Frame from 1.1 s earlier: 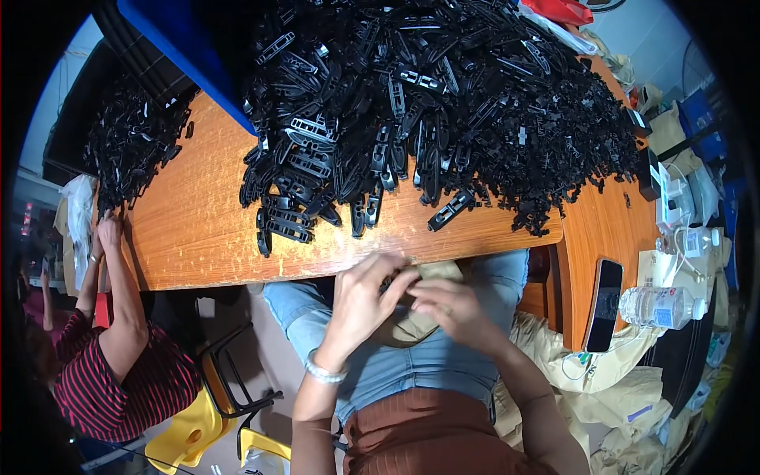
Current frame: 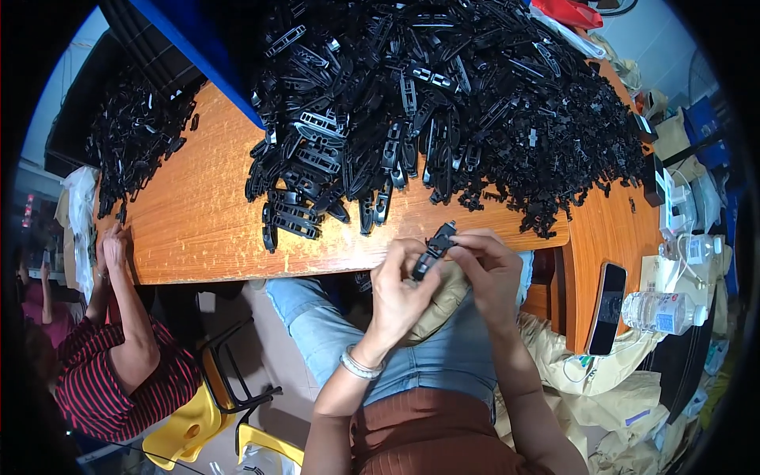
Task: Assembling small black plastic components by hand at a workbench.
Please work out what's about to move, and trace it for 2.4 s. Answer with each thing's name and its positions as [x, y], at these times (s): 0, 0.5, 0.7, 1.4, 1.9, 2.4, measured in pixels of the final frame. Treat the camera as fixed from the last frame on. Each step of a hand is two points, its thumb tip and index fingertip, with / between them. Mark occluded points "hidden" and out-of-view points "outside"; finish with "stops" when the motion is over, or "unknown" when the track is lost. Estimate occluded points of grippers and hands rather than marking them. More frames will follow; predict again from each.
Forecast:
black plastic housing: [433, 251] [426, 272] [424, 272] hidden hidden hidden
black plastic housing: [443, 177] [443, 177] [443, 177] [443, 177] [429, 210] [415, 239]
left hand: [433, 265]/[422, 255] [431, 280]/[424, 260] [428, 278]/[421, 261] [444, 203]/[428, 191] [431, 217]/[416, 211] [419, 248]/[411, 233]
right hand: [459, 246]/[455, 234] [455, 266]/[448, 262] [458, 266]/[454, 258] [466, 246]/[456, 236] [481, 189]/[482, 180] [481, 202]/[484, 197]

